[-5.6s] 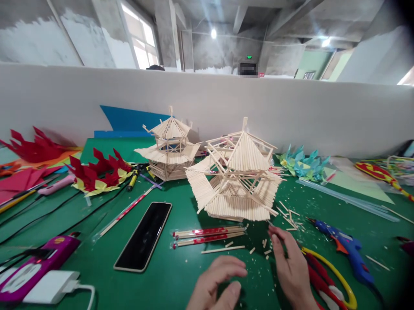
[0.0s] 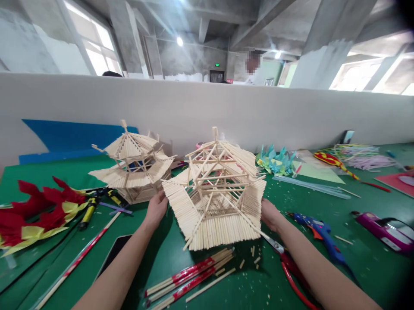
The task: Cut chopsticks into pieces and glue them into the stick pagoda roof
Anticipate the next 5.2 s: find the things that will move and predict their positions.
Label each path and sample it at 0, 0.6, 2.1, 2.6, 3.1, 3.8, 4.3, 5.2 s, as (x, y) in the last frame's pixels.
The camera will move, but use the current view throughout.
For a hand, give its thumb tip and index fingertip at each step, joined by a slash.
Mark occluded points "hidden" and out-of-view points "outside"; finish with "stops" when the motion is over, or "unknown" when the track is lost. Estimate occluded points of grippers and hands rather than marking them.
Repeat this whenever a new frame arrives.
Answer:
large stick pagoda: (217, 196) (215, 195) (206, 206) (189, 191) stops
bare wooden chopstick: (211, 285) (211, 285) (211, 285) (211, 285) (215, 286) (219, 255) (225, 215) (205, 176)
red and yellow scissors: (288, 265) (293, 251) (264, 217) stops
left hand: (172, 189)/(172, 186) (185, 196)/(187, 194) (171, 202)/(173, 200) (164, 244)/(163, 239) (196, 302)/(202, 301) unknown

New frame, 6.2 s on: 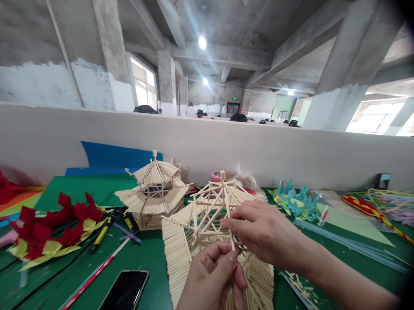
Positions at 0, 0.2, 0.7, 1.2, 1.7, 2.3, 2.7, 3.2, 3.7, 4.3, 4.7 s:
left hand: (241, 250)/(239, 258) (242, 252)/(240, 258) (242, 253)/(240, 258) (241, 253)/(240, 258) (240, 251)/(239, 258) (239, 249)/(238, 255) (236, 247)/(238, 254) (234, 244)/(238, 251) (234, 242)/(238, 252) (235, 242)/(239, 255) (234, 239)/(242, 248)
right hand: (236, 231)/(221, 228) (235, 232)/(221, 229) (235, 232)/(222, 227) (235, 232)/(221, 228) (237, 229)/(222, 223) (254, 224)/(238, 211) (260, 238)/(245, 222) (293, 247)/(283, 235) (273, 254)/(263, 241) stops

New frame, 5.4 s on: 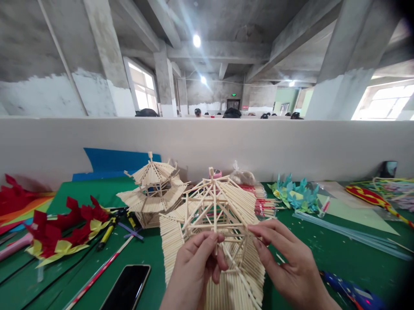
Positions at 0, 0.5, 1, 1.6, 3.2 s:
bare wooden chopstick: (215, 213) (214, 212) (214, 212) (214, 212) outside
left hand: (219, 232)/(225, 240) (218, 232)/(224, 239) (218, 232)/(224, 239) (218, 231)/(224, 239) outside
right hand: (258, 245)/(249, 232) (260, 245)/(249, 231) (259, 245)/(248, 232) (260, 246)/(247, 231) outside

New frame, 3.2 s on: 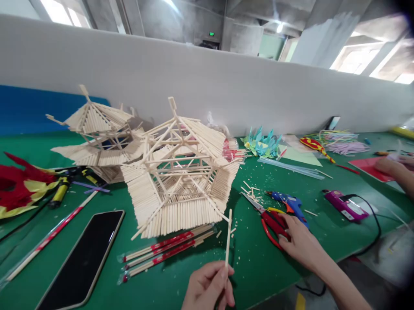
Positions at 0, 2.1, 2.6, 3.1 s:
bare wooden chopstick: (228, 243) (245, 253) (247, 250) (249, 247)
left hand: (229, 267)/(236, 277) (222, 274)/(233, 270) unknown

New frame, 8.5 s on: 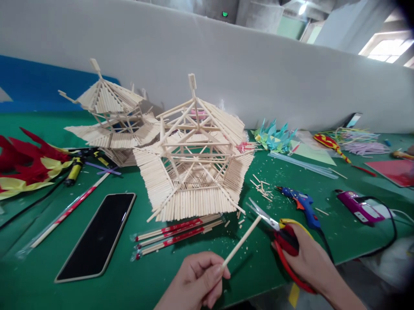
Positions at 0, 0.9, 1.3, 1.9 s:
bare wooden chopstick: (241, 243) hidden hidden (221, 251)
red and yellow scissors: (288, 241) (280, 232) stops

